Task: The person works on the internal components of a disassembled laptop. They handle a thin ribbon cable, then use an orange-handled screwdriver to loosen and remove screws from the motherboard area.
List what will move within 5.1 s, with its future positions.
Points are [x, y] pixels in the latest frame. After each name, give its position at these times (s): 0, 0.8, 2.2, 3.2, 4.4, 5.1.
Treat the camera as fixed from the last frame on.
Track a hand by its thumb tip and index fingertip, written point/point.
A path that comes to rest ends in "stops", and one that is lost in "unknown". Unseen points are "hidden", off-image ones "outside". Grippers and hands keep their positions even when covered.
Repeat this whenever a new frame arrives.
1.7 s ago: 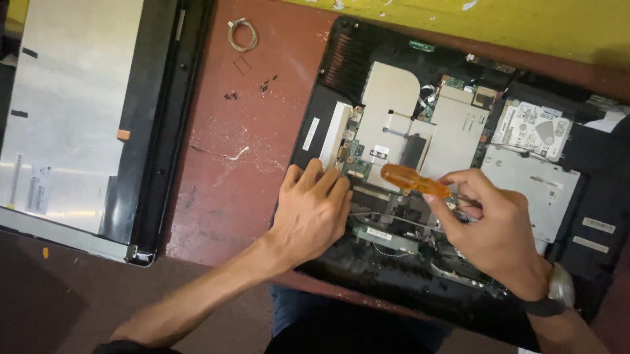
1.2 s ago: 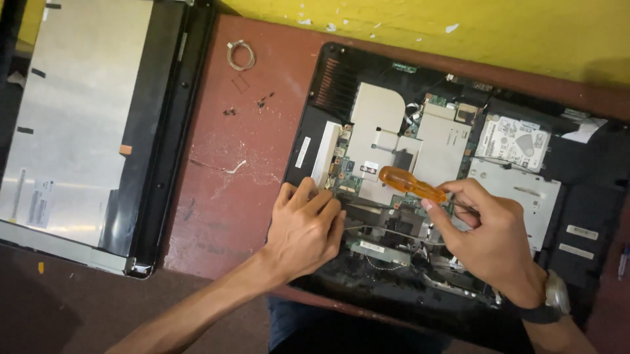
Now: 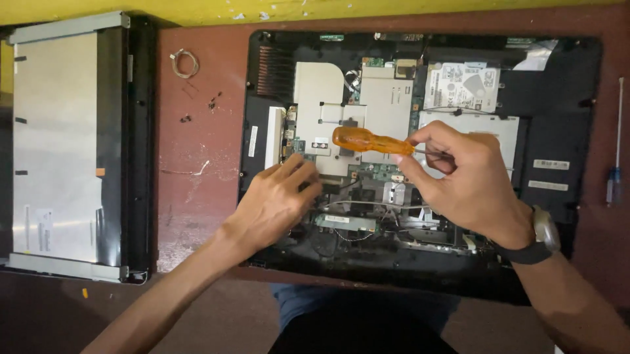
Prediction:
orange-handled screwdriver: [390, 146] [397, 142] [399, 139] [384, 151] [424, 124] [471, 226]
left hand: [304, 184]/[314, 188] [301, 177]/[320, 180] [304, 178]/[325, 179] [315, 171]/[336, 155] [345, 239]/[348, 226] [315, 229]/[319, 206]
right hand: [401, 159]/[411, 151] [407, 156]/[416, 146] [411, 152]/[419, 143] [396, 164]/[404, 156] [442, 155]/[418, 158] [434, 246]/[494, 131]

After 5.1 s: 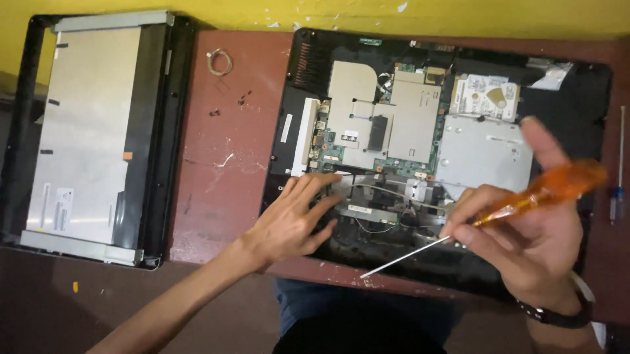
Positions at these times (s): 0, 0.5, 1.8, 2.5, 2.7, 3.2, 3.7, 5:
orange-handled screwdriver: [502, 209] [578, 200] [473, 184] [478, 192] [478, 190] [474, 187] [459, 206] [456, 230]
left hand: [336, 220]/[343, 197] [350, 217]/[352, 200] [366, 229]/[389, 205] [388, 225]/[392, 208] [389, 219]/[393, 207] [386, 222]/[388, 209] [407, 229]/[421, 216] [402, 212]/[393, 218]
right hand: [465, 228]/[529, 124] [551, 201]/[550, 200] [435, 185]/[536, 135] [437, 196]/[543, 153] [437, 192]/[543, 150] [432, 186]/[535, 147] [447, 222]/[510, 184] [481, 252]/[495, 221]

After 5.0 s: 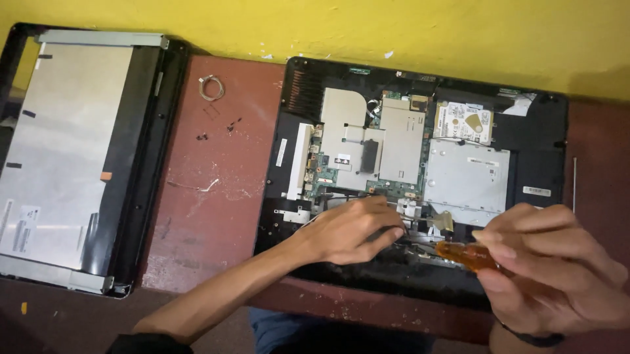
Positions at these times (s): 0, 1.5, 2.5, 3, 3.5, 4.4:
orange-handled screwdriver: [457, 253] [458, 245] [455, 262] [449, 269] [453, 258] [455, 246]
left hand: [398, 232]/[389, 238] [370, 226]/[399, 227] [385, 247]/[404, 227] [388, 247]/[408, 228] [388, 251]/[405, 231] [388, 249]/[402, 233]
right hand: [481, 274]/[493, 244] [494, 258]/[497, 230] [491, 289]/[483, 246] [473, 282]/[472, 246] [467, 289]/[479, 247] [480, 249]/[483, 223]

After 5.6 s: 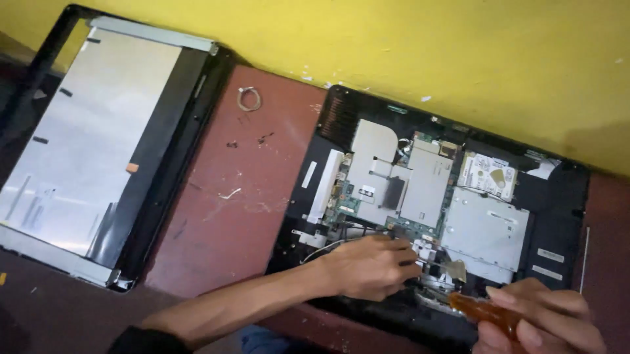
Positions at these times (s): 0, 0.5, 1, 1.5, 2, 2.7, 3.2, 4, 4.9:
orange-handled screwdriver: [471, 307] [478, 309] [469, 312] [473, 307] [481, 310] [476, 312] [473, 311] [472, 321] [471, 318]
right hand: [485, 316]/[518, 305] [540, 339]/[543, 349] [499, 346]/[506, 315] outside/[525, 324] [526, 352]/[529, 337] [493, 337]/[519, 326] [501, 352]/[518, 335] outside outside/[513, 353]

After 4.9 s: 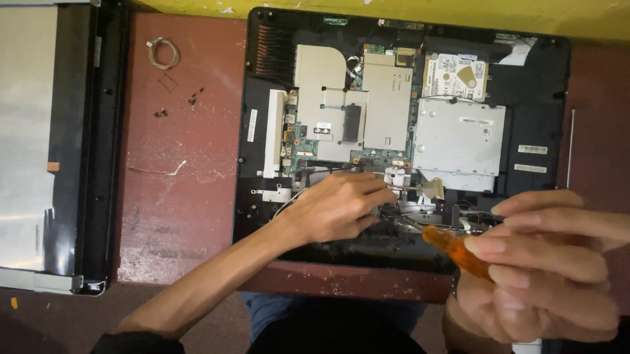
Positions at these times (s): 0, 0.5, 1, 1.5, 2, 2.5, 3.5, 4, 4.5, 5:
orange-handled screwdriver: [445, 242] [449, 241] [454, 235] [452, 245] [453, 246] [452, 248] [452, 239] [453, 237] [454, 239] [459, 240]
right hand: [492, 277]/[493, 269] [497, 283]/[511, 264] [494, 284]/[507, 252] [476, 282]/[498, 263] [477, 282]/[513, 271] [473, 288]/[496, 274] [470, 270]/[505, 258] [504, 277]/[516, 257] [494, 275]/[497, 257] [458, 259]/[510, 252]

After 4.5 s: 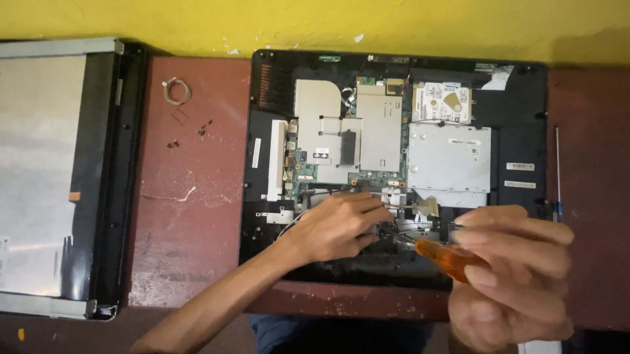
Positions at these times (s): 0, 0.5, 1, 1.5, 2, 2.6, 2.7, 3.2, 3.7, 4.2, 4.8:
orange-handled screwdriver: [435, 253] [440, 254] [440, 252] [454, 242] [513, 248] [489, 260] [474, 262] [388, 246] [394, 219] [343, 272] [339, 253]
left hand: [370, 236]/[387, 221] [369, 232]/[388, 223] [373, 234]/[385, 223] [373, 233]/[387, 219] [373, 234]/[392, 215] [360, 237]/[381, 200] [326, 243]/[350, 211] [320, 249]/[320, 217] [317, 235]/[317, 218] [320, 236]/[320, 215] [295, 278]/[313, 212]
right hand: [472, 286]/[474, 269] [442, 272]/[484, 263] [442, 266]/[472, 264] [468, 257]/[503, 247] [560, 246]/[619, 254] [548, 267]/[539, 259] [542, 295]/[522, 263] [411, 254]/[436, 240] [409, 216]/[429, 199] [386, 318]/[353, 270] [360, 286]/[359, 263]

